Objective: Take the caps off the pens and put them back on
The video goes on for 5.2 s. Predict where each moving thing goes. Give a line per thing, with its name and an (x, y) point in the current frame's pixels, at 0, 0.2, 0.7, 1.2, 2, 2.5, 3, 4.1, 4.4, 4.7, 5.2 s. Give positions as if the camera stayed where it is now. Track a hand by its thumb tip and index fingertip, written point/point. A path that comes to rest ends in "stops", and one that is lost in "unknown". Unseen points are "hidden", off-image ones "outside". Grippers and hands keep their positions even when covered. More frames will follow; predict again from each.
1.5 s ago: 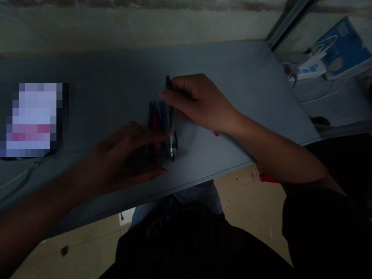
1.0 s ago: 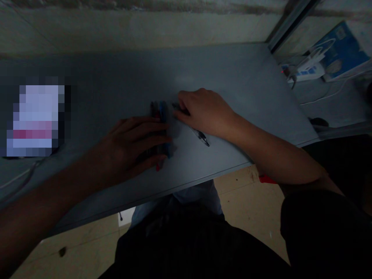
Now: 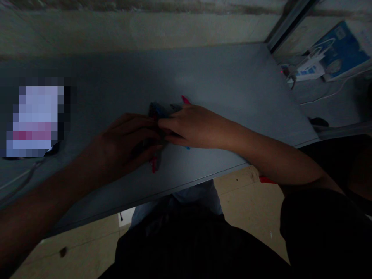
blue gel pen: (169, 125) (171, 122) (154, 117) (159, 120) (149, 116) (149, 115) (152, 118) (149, 113) (153, 121) (143, 114) (145, 118)
left hand: (157, 145)/(160, 141) (156, 142)/(159, 130) (159, 160)/(148, 130) (146, 141)/(149, 127) (132, 125)/(141, 128) (129, 124)/(139, 128) (143, 135)/(150, 132) (141, 133)/(147, 127) (143, 138)/(150, 131) (138, 130)/(145, 123) (139, 128)/(142, 120)
right hand: (167, 133)/(168, 133) (176, 130)/(169, 130) (149, 136)/(157, 119) (135, 86)/(168, 133) (149, 114)/(166, 114) (152, 104)/(160, 111) (165, 119)/(161, 119) (151, 104)/(153, 95) (140, 110)/(173, 120) (161, 117)/(160, 94) (147, 87)/(183, 116)

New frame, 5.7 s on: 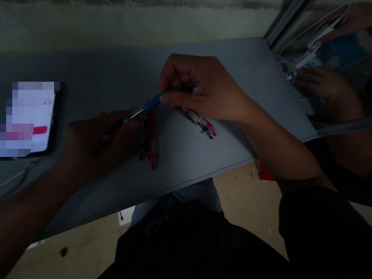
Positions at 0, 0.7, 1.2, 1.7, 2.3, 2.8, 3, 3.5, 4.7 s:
blue gel pen: (138, 113) (140, 113) (154, 136) (144, 133) (153, 138) (158, 138) (158, 138) (152, 135) (158, 134)
left hand: (134, 125)/(139, 116) (132, 127)/(134, 106) (156, 178)/(155, 165) (157, 191)/(153, 166) (169, 190)/(159, 166) (170, 178)/(169, 164) (166, 170)/(169, 162) (156, 172)/(163, 160) (163, 169)/(170, 161)
right hand: (149, 97)/(165, 99) (142, 70)/(175, 103) (128, 88)/(164, 112) (131, 124)/(159, 125) (128, 136)/(162, 137) (134, 142)/(165, 136) (135, 140)/(163, 136) (129, 138)/(160, 139) (133, 137)/(167, 137)

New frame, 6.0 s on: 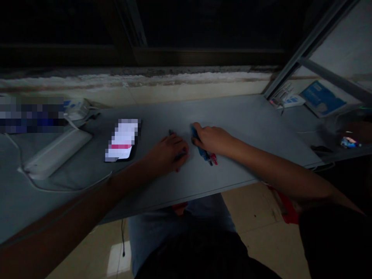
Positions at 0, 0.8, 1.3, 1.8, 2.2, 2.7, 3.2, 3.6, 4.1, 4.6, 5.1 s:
red gel pen: (178, 155) (176, 156) (183, 150) (184, 146) (180, 138) (179, 137) (180, 137) (180, 136) (180, 133) (179, 135) (177, 137)
left hand: (185, 155)/(185, 155) (177, 149)/(171, 155) (181, 153)/(182, 155) (181, 149)/(185, 151) (177, 140)/(178, 148) (175, 140)/(178, 147) (176, 140)/(178, 148) (177, 141)/(177, 146) (176, 141)/(175, 143) stops
right hand: (193, 140)/(195, 130) (183, 139)/(190, 141) (173, 138)/(191, 153) (180, 128)/(200, 144) (182, 132)/(190, 136) (185, 136)/(186, 128) (189, 138)/(189, 132) (189, 136)/(188, 129) (189, 123)/(192, 115) (186, 135)/(189, 126) (182, 136)/(186, 129)

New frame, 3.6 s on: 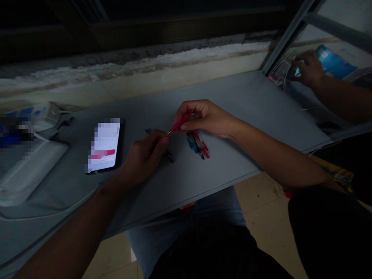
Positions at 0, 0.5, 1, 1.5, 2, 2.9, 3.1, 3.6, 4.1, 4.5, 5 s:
red gel pen: (170, 133) (169, 129) (168, 132) (167, 133) (167, 136) (168, 136) (177, 136) (176, 144) (176, 139) stops
left hand: (166, 139)/(169, 143) (166, 139)/(166, 141) (167, 139)/(167, 140) (167, 140)/(166, 139) (169, 141)/(168, 140) (173, 151)/(170, 131) (182, 164)/(182, 157) (187, 182)/(180, 168) (186, 176)/(182, 166) (187, 177)/(183, 163) (188, 174)/(182, 167)
right hand: (179, 131)/(177, 123) (176, 115)/(179, 105) (175, 131)/(178, 120) (170, 133)/(175, 123) (172, 129)/(181, 128) (169, 110)/(185, 123) (169, 109)/(184, 124) (167, 122)/(182, 132) (169, 125)/(180, 131) (168, 128)/(178, 134) (169, 131)/(180, 137)

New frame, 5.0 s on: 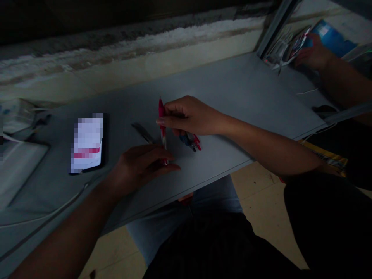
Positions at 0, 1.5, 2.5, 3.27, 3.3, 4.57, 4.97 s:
red gel pen: (163, 131) (165, 128) (175, 137) (178, 137) stops
black gel pen: (146, 136) (146, 136) (146, 142) (167, 134) (167, 134) (156, 124) (156, 123)
left hand: (177, 169)/(172, 162) (175, 161)/(174, 159) (156, 142)/(147, 142) (162, 147)/(152, 140) (162, 147)/(153, 138) (152, 134)/(158, 143) (150, 134)/(157, 141)
right hand: (154, 124)/(167, 130) (154, 115)/(169, 125) (172, 126)/(176, 118) (144, 124)/(176, 136) (145, 123)/(177, 134) (156, 114)/(158, 109) (161, 113)/(159, 102)

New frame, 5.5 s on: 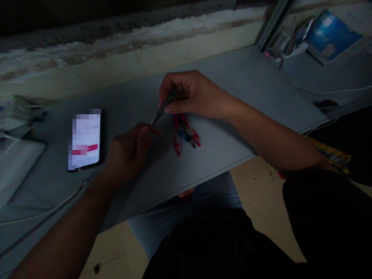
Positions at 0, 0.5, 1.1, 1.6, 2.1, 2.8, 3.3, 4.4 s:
black gel pen: (155, 119) (162, 126) (161, 120) (163, 110) (155, 119) (152, 124) (150, 131) (167, 127)
left hand: (149, 128)/(158, 135) (157, 134)/(165, 144) (155, 135)/(162, 131) (159, 139)/(161, 120) (152, 130)/(157, 132) (153, 129)/(152, 132) (155, 131)/(154, 133) (175, 160)/(181, 148)
right hand: (160, 111)/(164, 104) (148, 112)/(178, 110) (163, 111)/(160, 97) (155, 97)/(157, 85) (159, 116)/(155, 102) (148, 115)/(160, 116) (152, 103)/(176, 119) (150, 93)/(177, 111)

